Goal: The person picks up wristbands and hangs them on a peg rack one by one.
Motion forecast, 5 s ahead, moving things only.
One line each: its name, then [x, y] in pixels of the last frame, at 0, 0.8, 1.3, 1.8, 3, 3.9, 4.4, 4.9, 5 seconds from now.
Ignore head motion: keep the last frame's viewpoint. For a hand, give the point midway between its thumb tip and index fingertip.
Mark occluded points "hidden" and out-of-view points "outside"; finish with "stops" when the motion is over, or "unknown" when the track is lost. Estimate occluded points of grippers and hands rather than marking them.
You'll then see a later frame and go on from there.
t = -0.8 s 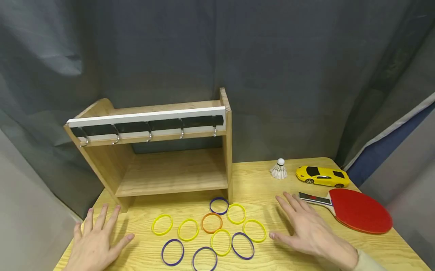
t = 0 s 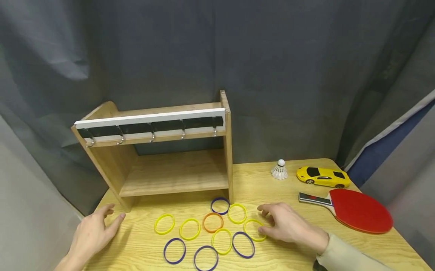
yellow wristband: [255, 230] [255, 231] [256, 231] [256, 231] [212, 211] [162, 193] [135, 180] [108, 160] [104, 154]
left hand: [129, 208] [131, 201] stops
right hand: [262, 217] [263, 223] [264, 222] [263, 220] [223, 203] [179, 187] [155, 177] [130, 159] [126, 154]

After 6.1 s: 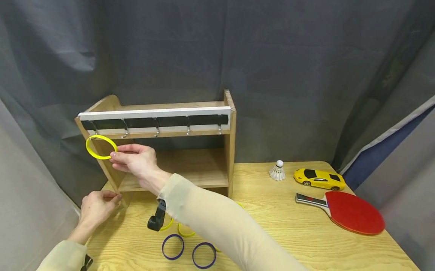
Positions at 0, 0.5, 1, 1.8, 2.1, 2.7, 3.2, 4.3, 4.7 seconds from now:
blue wristband: [242, 245] [242, 245] [242, 245] [242, 245] [242, 245] [243, 242] [242, 244] [232, 230] [219, 220]
right hand: [121, 152] [130, 156] [162, 166] [243, 208] [251, 220] [248, 230] [248, 232] [242, 220] [231, 211]

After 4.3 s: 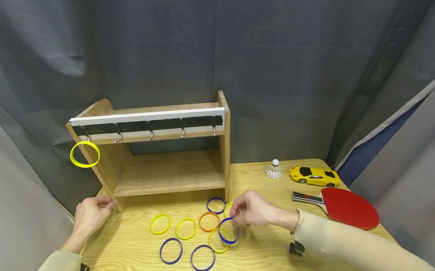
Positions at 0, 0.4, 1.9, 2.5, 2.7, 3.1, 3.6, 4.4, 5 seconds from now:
blue wristband: [229, 231] [216, 221] [123, 169] [97, 156] [91, 154] [87, 152] stops
right hand: [239, 220] [228, 212] [144, 164] [118, 155] [114, 153] [109, 153] [109, 155] [136, 176] [217, 209]

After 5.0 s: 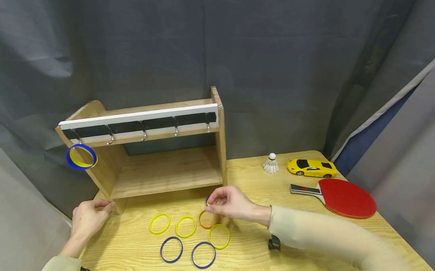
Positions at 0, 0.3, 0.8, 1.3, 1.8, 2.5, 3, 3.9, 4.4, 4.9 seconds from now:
yellow wristband: hidden [232, 208] [233, 208] [232, 211] [233, 212] [228, 209] [214, 204] [183, 188] [158, 180] [132, 163]
right hand: [215, 206] [242, 202] [243, 205] [243, 204] [244, 204] [239, 201] [226, 195] [199, 181] [178, 174] [154, 162]

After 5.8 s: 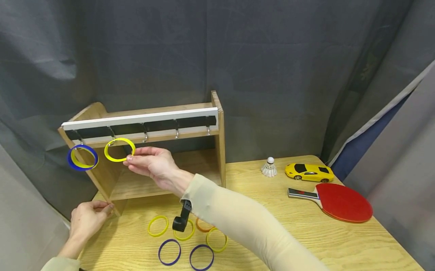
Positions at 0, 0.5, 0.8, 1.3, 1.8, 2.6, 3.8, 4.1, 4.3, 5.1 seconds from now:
yellow wristband: [217, 239] [217, 239] [217, 239] [217, 239] [217, 239] [218, 239] [219, 237] [219, 236] [219, 234] [208, 228]
right hand: [138, 155] [137, 160] [137, 162] [168, 195] [218, 218] [226, 228] [229, 225] [229, 224] [228, 223] [219, 217]

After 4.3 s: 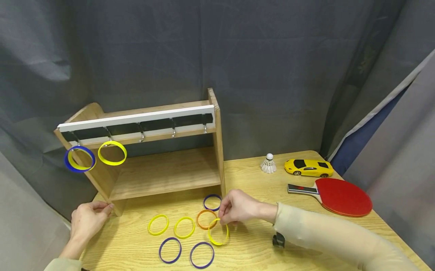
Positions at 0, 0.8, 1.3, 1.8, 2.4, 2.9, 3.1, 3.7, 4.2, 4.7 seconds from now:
yellow wristband: [218, 232] [207, 225] [198, 220] [183, 208] [164, 189] [154, 182] [148, 178] [115, 158] [112, 150] [111, 152]
right hand: [228, 220] [218, 215] [209, 208] [195, 197] [179, 177] [171, 171] [166, 167] [139, 151] [134, 149] [133, 155]

